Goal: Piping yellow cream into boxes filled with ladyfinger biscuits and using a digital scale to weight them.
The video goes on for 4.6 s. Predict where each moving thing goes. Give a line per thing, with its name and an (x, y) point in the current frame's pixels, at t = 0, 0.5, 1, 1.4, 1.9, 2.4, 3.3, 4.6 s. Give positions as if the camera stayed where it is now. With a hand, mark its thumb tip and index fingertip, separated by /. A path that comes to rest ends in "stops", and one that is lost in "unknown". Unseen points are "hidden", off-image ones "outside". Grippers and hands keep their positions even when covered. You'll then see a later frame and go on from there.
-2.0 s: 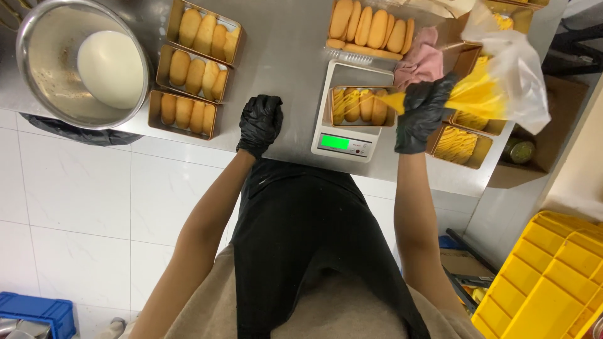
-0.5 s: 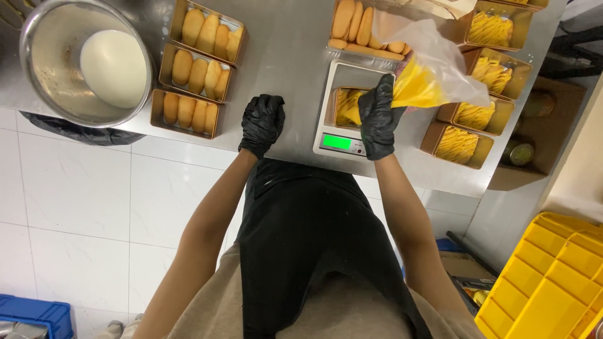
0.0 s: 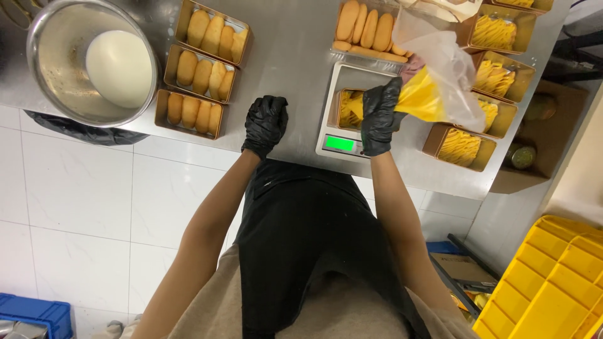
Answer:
piping bag of yellow cream: (424, 92) (476, 101) (502, 115) (517, 128) (544, 187) (550, 228) (553, 235) (558, 156)
gold box of ladyfingers: (356, 109) (356, 109) (356, 109) (356, 109) (356, 109) (361, 107) outside outside
gold box of ladyfingers: hidden hidden hidden hidden outside outside outside (404, 123)
left hand: (285, 110)/(284, 102) (284, 110)/(285, 101) (283, 110)/(283, 101) (282, 111)/(282, 102) (325, 137)/(323, 84) (329, 125)/(345, 85) outside (449, 145)/(468, 134)
right hand: (407, 83)/(401, 74) (433, 91)/(433, 86) (482, 99)/(456, 116) (547, 128)/(513, 147) (581, 197)/(544, 212) (581, 242)/(547, 252) (581, 250)/(544, 261) (525, 183)/(504, 160)

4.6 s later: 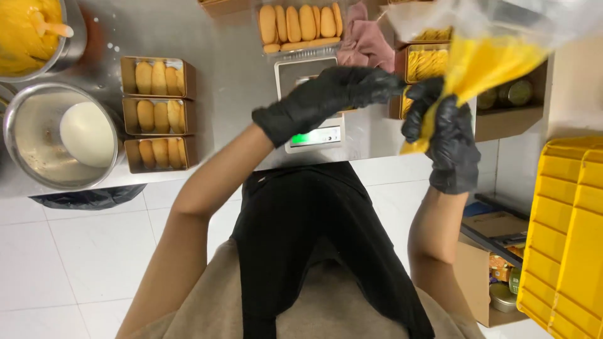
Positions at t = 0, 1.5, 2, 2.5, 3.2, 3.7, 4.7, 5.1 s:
piping bag of yellow cream: (476, 64) (374, 53) (364, 60) (519, 102) (494, 104) (423, 70) (385, 64) (384, 68)
right hand: (458, 101)/(434, 88) outside/(394, 9) (381, 9)/(378, 34) (560, 88)/(541, 115) (515, 115)/(492, 125) (422, 64)/(398, 93) (355, 63)/(341, 89) (366, 71)/(351, 88)

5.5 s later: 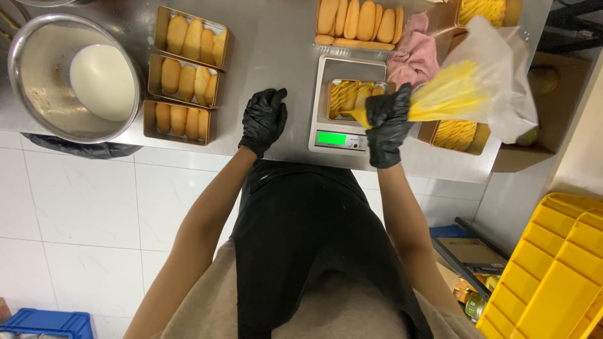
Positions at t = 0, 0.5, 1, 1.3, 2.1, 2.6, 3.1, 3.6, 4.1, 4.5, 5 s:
piping bag of yellow cream: (448, 96) (479, 91) (470, 92) (514, 107) (441, 86) (451, 84) (464, 89) (537, 133) (506, 142) (496, 138) (511, 142)
gold box of ladyfingers: (359, 101) (359, 101) (359, 101) (359, 101) (359, 101) (359, 101) (359, 101) (357, 102) (281, 65) (278, 15) (278, 15)
gold box of ladyfingers: (191, 39) (191, 39) (191, 39) (191, 39) (191, 39) (191, 39) (191, 39) (191, 39) (191, 39) (187, 46) (207, 30)
left hand: (283, 108)/(284, 92) (281, 107)/(283, 92) (282, 107)/(283, 91) (283, 107)/(283, 91) (283, 108)/(284, 92) (283, 107)/(284, 92) (281, 107)/(282, 91) (328, 102)/(319, 93) (257, 66)/(252, 70) (248, 36)/(234, 28) (242, 65)/(234, 64)
right hand: (420, 90)/(398, 115) (439, 85)/(417, 98) (422, 87)/(413, 94) (495, 94)/(462, 111) (403, 80)/(387, 98) (416, 81)/(401, 98) (434, 86)/(413, 108) (582, 148)/(546, 167) (564, 138)/(551, 142) (550, 141)/(541, 141) (558, 154)/(544, 140)

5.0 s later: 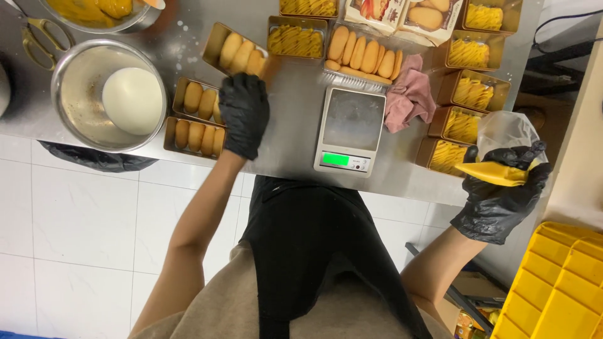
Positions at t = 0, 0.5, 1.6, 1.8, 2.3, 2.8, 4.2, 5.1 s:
piping bag of yellow cream: (504, 160) (535, 159) (487, 133) (486, 135) (480, 133) (432, 96) (442, 85) (513, 74)
gold box of ladyfingers: (237, 54) (372, 125) (363, 116) stops
left hand: (262, 86)/(255, 85) (336, 134)/(339, 131) (328, 174)/(338, 163) (350, 181)/(359, 174) (352, 185)/(355, 165) (300, 147)/(304, 137) (288, 146)/(291, 131) (290, 148)/(293, 133)
right hand: (547, 170)/(533, 158) (528, 170)/(530, 159) (492, 128)/(463, 153) (490, 130)/(463, 156) (483, 127)/(456, 153) (402, 95)/(394, 96) (406, 92)/(405, 98) (494, 74)/(487, 83)

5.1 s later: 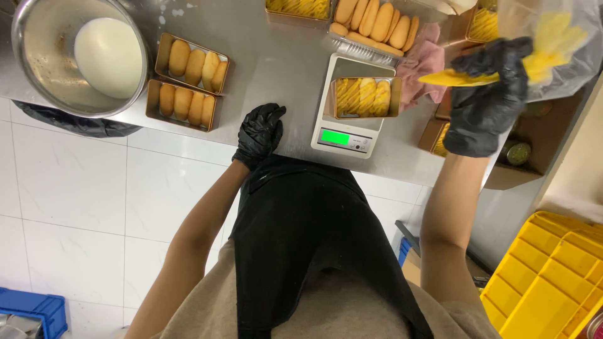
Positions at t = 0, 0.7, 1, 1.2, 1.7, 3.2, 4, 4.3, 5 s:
piping bag of yellow cream: (532, 58) (428, 61) (431, 64) (469, 63) (481, 74) (442, 68) (466, 77) (440, 62) (446, 54)
right hand: (511, 57)/(501, 67) (390, 72)/(381, 77) (397, 75)/(398, 70) (418, 66)/(415, 61) (447, 70)/(432, 79) (396, 69)/(383, 73) (436, 67)/(445, 39) (424, 67)/(413, 32) (407, 57)/(389, 59)

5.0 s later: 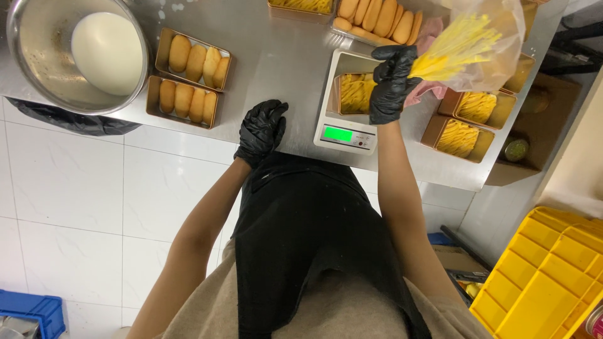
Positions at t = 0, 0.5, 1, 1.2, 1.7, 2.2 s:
piping bag of yellow cream: (450, 51) (487, 84) (464, 75) (452, 70) (455, 63) (485, 62)
left hand: (282, 121)/(285, 105) (282, 120)/(286, 104) (283, 120)/(286, 104) (282, 120)/(284, 104) (290, 105)/(290, 97) (337, 94)/(329, 94)
right hand: (411, 53)/(393, 56) (476, 78)/(467, 58) (443, 74)/(427, 58) (422, 74)/(397, 67) (415, 74)/(392, 74) (453, 76)/(428, 74)

